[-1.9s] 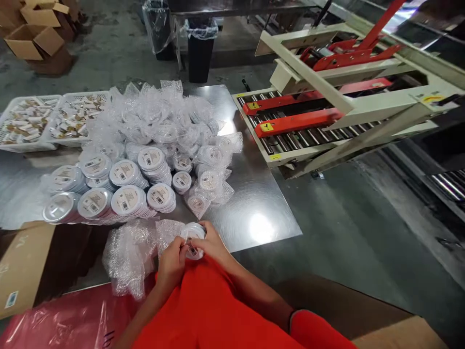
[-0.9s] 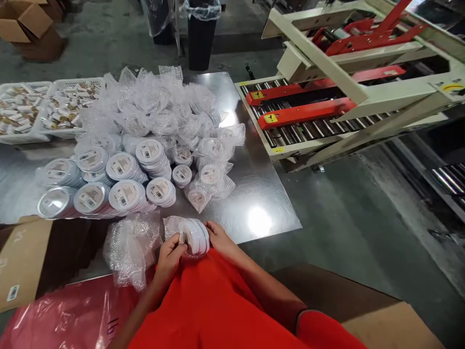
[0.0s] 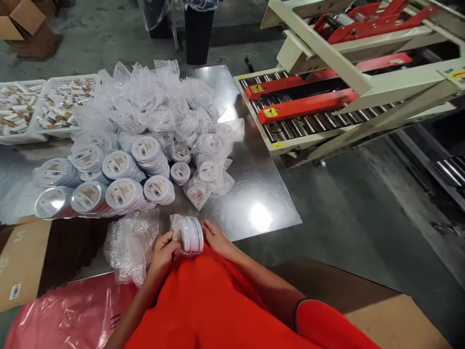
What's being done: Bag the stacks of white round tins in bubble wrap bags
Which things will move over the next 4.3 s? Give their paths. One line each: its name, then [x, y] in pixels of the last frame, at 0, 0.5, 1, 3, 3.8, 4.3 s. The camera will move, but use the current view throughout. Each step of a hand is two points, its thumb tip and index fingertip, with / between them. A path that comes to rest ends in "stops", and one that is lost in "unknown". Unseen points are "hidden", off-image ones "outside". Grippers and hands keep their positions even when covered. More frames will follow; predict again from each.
stack of white round tins: [190, 235] [191, 227] [196, 227] hidden [222, 213] [222, 213]
stack of white round tins: [180, 173] [180, 173] [180, 173] [201, 175] [197, 206] [193, 230]
bubble wrap bag: [183, 233] [191, 223] [194, 224] hidden [220, 215] [220, 215]
bubble wrap bag: hidden hidden hidden [151, 230] [170, 218] [168, 218]
left hand: [179, 244]/[175, 247] [181, 240]/[175, 247] [201, 232]/[195, 240] [172, 231]/[166, 231] [177, 228]/[178, 234] [174, 227]/[177, 236]
right hand: [199, 225]/[201, 233] [204, 222]/[209, 229] [201, 241]/[200, 216] [199, 179]/[210, 170] unknown

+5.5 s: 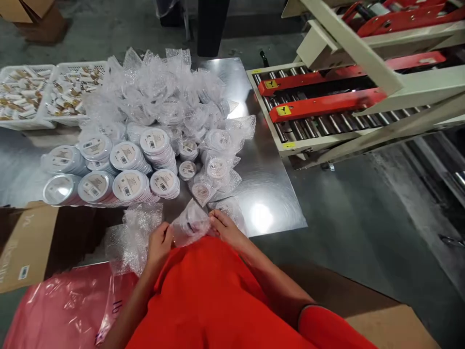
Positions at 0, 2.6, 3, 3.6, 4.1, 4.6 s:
stack of white round tins: [193, 226] hidden [228, 188] stops
stack of white round tins: [187, 171] [203, 170] [185, 234] [189, 228] [192, 217] [195, 214]
bubble wrap bag: [191, 222] hidden [229, 186] stops
bubble wrap bag: hidden [146, 237] [166, 215] [175, 215] [186, 217] [191, 211]
left hand: [175, 226]/[173, 239] [144, 229]/[141, 234] [180, 227]/[176, 227] [176, 227]/[176, 231] [184, 227]/[185, 232] [183, 227]/[182, 229]
right hand: [206, 217]/[208, 223] [197, 173]/[205, 164] [190, 233]/[184, 226] [189, 239]/[189, 221] [191, 228]/[197, 206] [192, 222]/[201, 202]

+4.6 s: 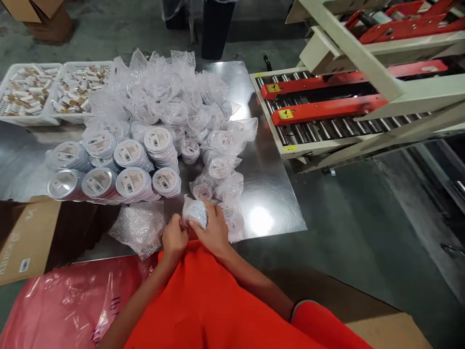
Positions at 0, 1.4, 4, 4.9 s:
stack of white round tins: [196, 213] [199, 219] [247, 184] [247, 184]
stack of white round tins: [190, 148] [190, 148] [192, 152] [191, 230]
bubble wrap bag: [192, 210] [196, 224] [248, 184] [248, 184]
left hand: [183, 226]/[182, 228] [187, 222]/[187, 230] [134, 232]/[132, 240] unknown

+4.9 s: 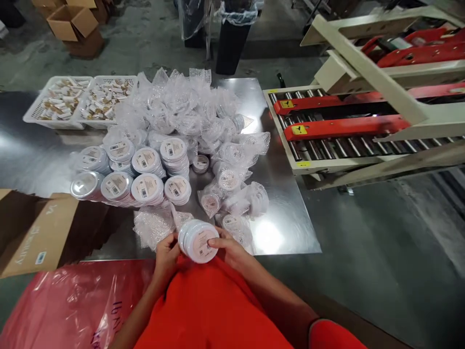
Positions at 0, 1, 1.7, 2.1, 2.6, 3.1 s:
stack of white round tins: [198, 240] [203, 240] [196, 246] [193, 245] [201, 236] [226, 226]
bubble wrap bag: hidden [179, 228] [179, 237] [182, 241] [199, 234] [224, 225]
right hand: [208, 244]/[202, 231] [206, 248]/[206, 229] [199, 240]/[198, 233] [199, 235]/[202, 242] [207, 231]/[209, 233] [237, 227]/[228, 220]

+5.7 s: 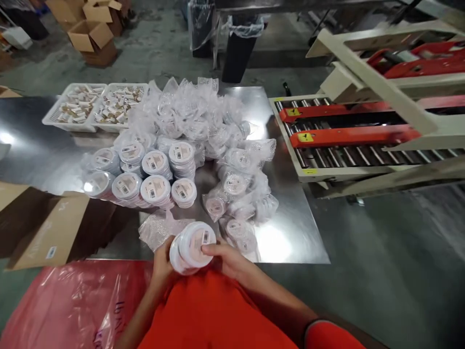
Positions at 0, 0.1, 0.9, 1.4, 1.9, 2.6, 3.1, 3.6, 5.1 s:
stack of white round tins: [193, 246] [207, 234] [206, 238] [198, 239] [201, 249] [199, 240] [199, 233] [211, 180] [208, 170]
stack of white round tins: [184, 192] [184, 192] [184, 192] [184, 192] [184, 192] [184, 192] [184, 192] [184, 192] [184, 244]
bubble wrap bag: hidden [175, 230] [179, 228] [183, 233] [190, 241] [198, 232] [194, 229] [212, 178] [209, 170]
right hand: [203, 250]/[197, 238] [209, 241]/[207, 227] [207, 247]/[209, 224] [198, 250]/[201, 221] [202, 239]/[204, 244] [213, 228]/[216, 235] [199, 248]/[200, 224] [219, 174]/[222, 179] [195, 246]/[190, 234]

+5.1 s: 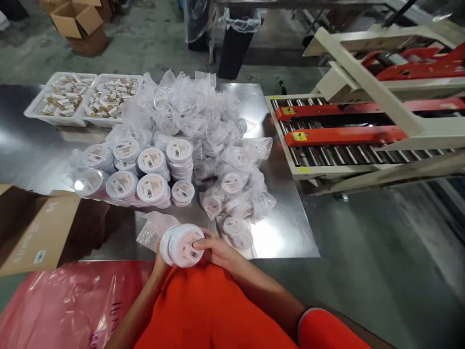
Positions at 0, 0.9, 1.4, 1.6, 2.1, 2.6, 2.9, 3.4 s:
stack of white round tins: [183, 245] [196, 236] [195, 229] [196, 229] [193, 239] [192, 234] [196, 240] [201, 230]
bubble wrap bag: hidden [176, 228] [185, 224] [181, 226] [191, 232] [190, 228] [195, 237] [200, 228]
right hand: [195, 247]/[189, 234] [201, 245]/[199, 225] [199, 239]/[198, 220] [196, 239]/[199, 219] [200, 229]/[205, 236] [208, 231]/[207, 235] [205, 226]/[201, 228] [208, 224]/[209, 225]

